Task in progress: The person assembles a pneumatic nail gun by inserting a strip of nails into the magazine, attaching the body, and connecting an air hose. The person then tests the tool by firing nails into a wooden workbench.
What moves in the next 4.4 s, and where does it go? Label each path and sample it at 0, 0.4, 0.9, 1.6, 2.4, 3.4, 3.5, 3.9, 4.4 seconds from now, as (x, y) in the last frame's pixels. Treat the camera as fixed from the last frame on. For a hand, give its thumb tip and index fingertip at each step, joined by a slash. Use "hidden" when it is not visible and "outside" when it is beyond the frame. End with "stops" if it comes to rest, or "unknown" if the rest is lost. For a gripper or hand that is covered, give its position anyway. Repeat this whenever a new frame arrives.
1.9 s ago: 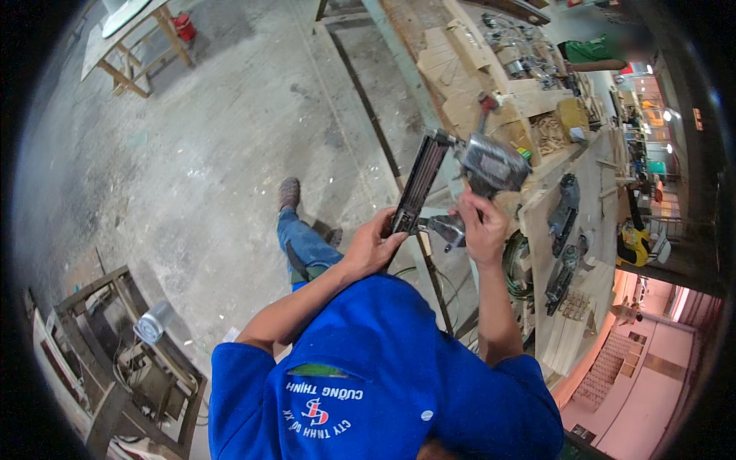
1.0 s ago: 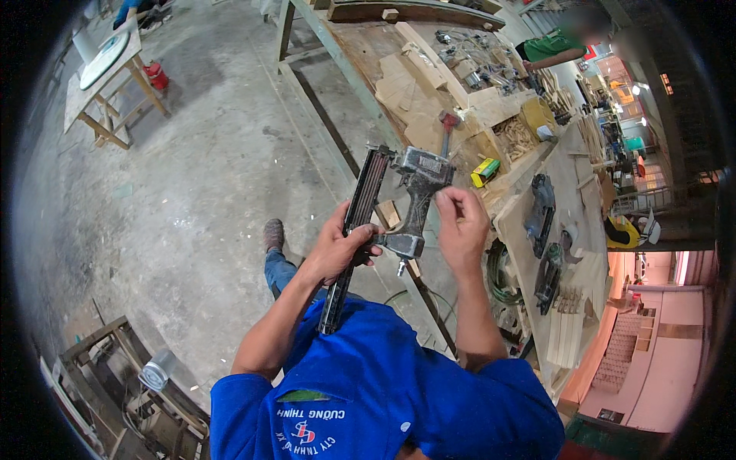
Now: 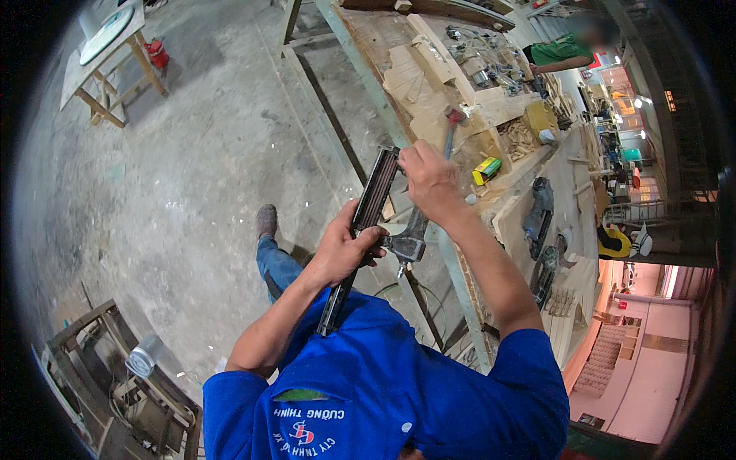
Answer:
left hand: (379, 230)/(371, 203) (381, 229)/(375, 204) (383, 234)/(377, 209) (387, 238)/(381, 211) (388, 230)/(385, 210) (382, 224)/(377, 202) stops
right hand: (404, 163)/(406, 160) (400, 169)/(402, 169) (403, 177)/(400, 173) (401, 184)/(403, 184) (410, 164)/(413, 163) (399, 158)/(401, 156) (397, 156)/(400, 154) (396, 156)/(398, 154) (389, 181)/(389, 180)

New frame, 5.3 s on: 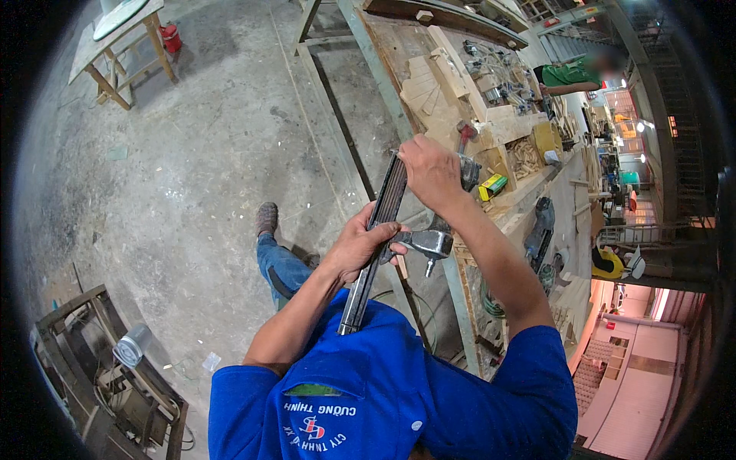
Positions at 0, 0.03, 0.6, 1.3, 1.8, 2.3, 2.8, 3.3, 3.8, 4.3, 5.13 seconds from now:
grey pneumatic nail gun: (407, 216) (407, 216) (409, 218) (408, 216) (407, 221) (412, 221) (405, 197) (412, 196) (421, 195) (439, 197) (417, 260)
left hand: (395, 225)/(395, 206) (395, 225)/(395, 207) (395, 226)/(395, 206) (397, 223)/(395, 210) (400, 228)/(397, 212) (402, 230)/(401, 215) (385, 203)/(387, 195) (375, 194)/(390, 194) (379, 205)/(394, 216) (411, 197)/(419, 198) (378, 209)/(384, 199)
right hand: (401, 154)/(406, 154) (401, 154)/(406, 153) (400, 151)/(405, 150) (398, 153)/(401, 151) (395, 169)/(400, 166) (401, 161)/(407, 160) (468, 175)/(463, 174) (449, 186)/(442, 186) (455, 183)/(446, 184) (466, 179)/(458, 190) (420, 239)/(429, 247)

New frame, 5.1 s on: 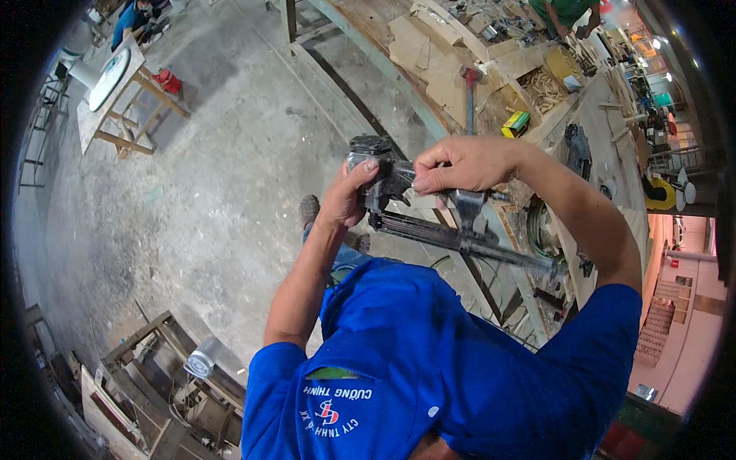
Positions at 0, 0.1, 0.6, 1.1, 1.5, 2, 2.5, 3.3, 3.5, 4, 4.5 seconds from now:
grey pneumatic nail gun: (425, 207) (409, 191) (375, 218) (371, 222) (371, 223) (374, 219) (375, 221) (382, 230) (381, 228) (380, 216) (399, 159)
left hand: (374, 165)/(384, 155) (350, 180)/(362, 168) (329, 251)/(334, 228) (342, 255)/(337, 236) (343, 250)/(340, 235) (340, 248)/(341, 232) (332, 246)/(332, 211) (337, 223)/(362, 186) (333, 223)/(362, 183) (330, 196)/(347, 170) (376, 170)/(385, 164)
right hand: (415, 183)/(433, 191) (427, 147)/(438, 146) (406, 240)/(401, 234) (399, 255)/(393, 253) (397, 261)/(392, 258) (403, 253)/(398, 251) (410, 250)/(399, 246) (415, 190)/(415, 206) (405, 197)/(401, 214) (406, 188)/(401, 205) (429, 144)/(418, 156)

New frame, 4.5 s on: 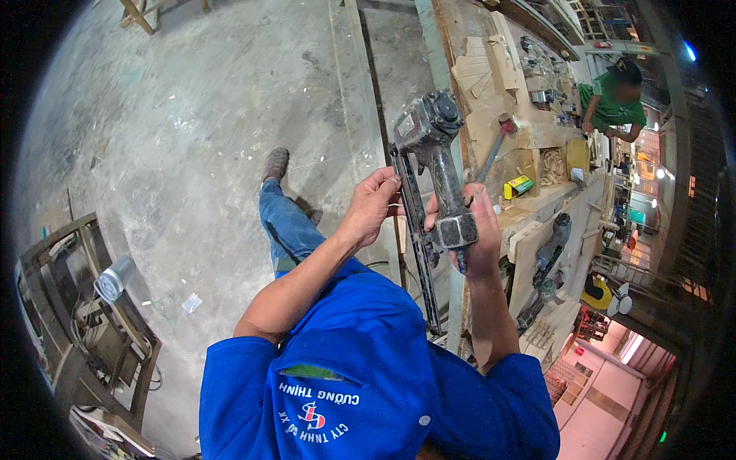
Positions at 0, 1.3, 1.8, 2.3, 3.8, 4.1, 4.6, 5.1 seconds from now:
grey pneumatic nail gun: (432, 184) (443, 191) (443, 192) (429, 192) (424, 187) (435, 184) (478, 165) (451, 170)
left hand: (397, 178)/(407, 176) (403, 183)/(411, 187) (404, 184)/(413, 188) (401, 191)/(413, 192) (401, 192)/(410, 197) (402, 183)/(411, 182) (437, 142)/(442, 131) (430, 162)/(445, 168)
right hand: (479, 193)/(460, 197) (489, 199)/(473, 197) (487, 199)/(470, 199) (466, 197)/(452, 199) (465, 168)/(441, 171) (480, 176)/(453, 169) (515, 185)/(499, 183) (491, 165)/(477, 169)

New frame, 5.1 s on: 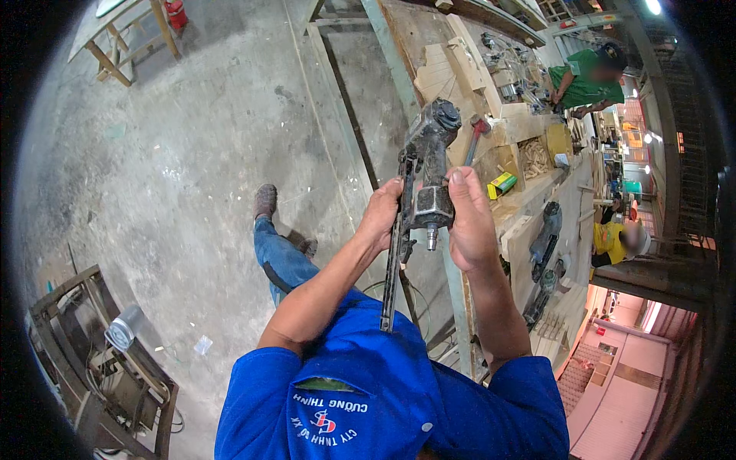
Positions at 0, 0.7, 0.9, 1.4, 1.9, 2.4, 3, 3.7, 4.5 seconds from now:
grey pneumatic nail gun: (422, 184) (416, 185) (404, 173) (388, 81) (457, 70) (456, 66) (454, 63) (453, 67) (455, 71)
red-handled pliers: hidden hidden hidden (560, 222) (560, 222) (560, 222) (556, 226) (554, 262) (554, 262)
left hand: (402, 179)/(418, 182) (395, 180)/(408, 184) (366, 154)/(375, 161) (374, 51)/(376, 44) (463, 54)/(469, 54) (469, 54)/(470, 54) (472, 54)/(467, 52) stops
right hand: (457, 172)/(444, 179) (444, 183)/(433, 188) (439, 186)/(428, 189) (419, 157)/(411, 160) (466, 182)/(471, 185) (560, 211)/(559, 215) (555, 233)/(555, 236) (551, 238)/(551, 239) (580, 213)/(578, 215)

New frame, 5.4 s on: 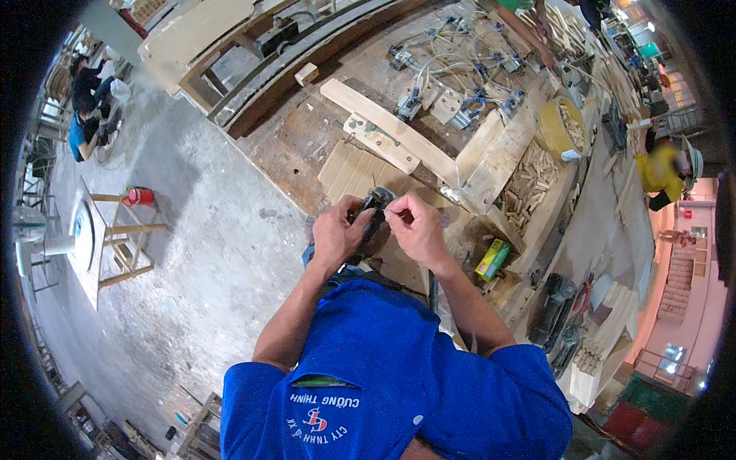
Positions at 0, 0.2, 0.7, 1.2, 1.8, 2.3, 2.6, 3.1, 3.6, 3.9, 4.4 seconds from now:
grey pneumatic nail gun: (370, 216) (378, 214) (382, 218) (384, 220) (386, 219) (387, 218) (387, 216) (387, 213) (389, 217) (389, 217) hidden
left hand: (369, 211)/(359, 205) (381, 219)/(369, 211) (388, 227)/(376, 216) (392, 230)/(379, 217) (392, 232)/(381, 219) (394, 234)/(383, 220) (397, 232)/(391, 219) stops
right hand: (390, 211)/(394, 209) (401, 209)/(399, 199) (413, 213)/(409, 207) (407, 224)/(404, 217) (413, 237)/(403, 223) (415, 219)/(417, 218) (412, 223)/(413, 223) (414, 232)/(414, 227) stops

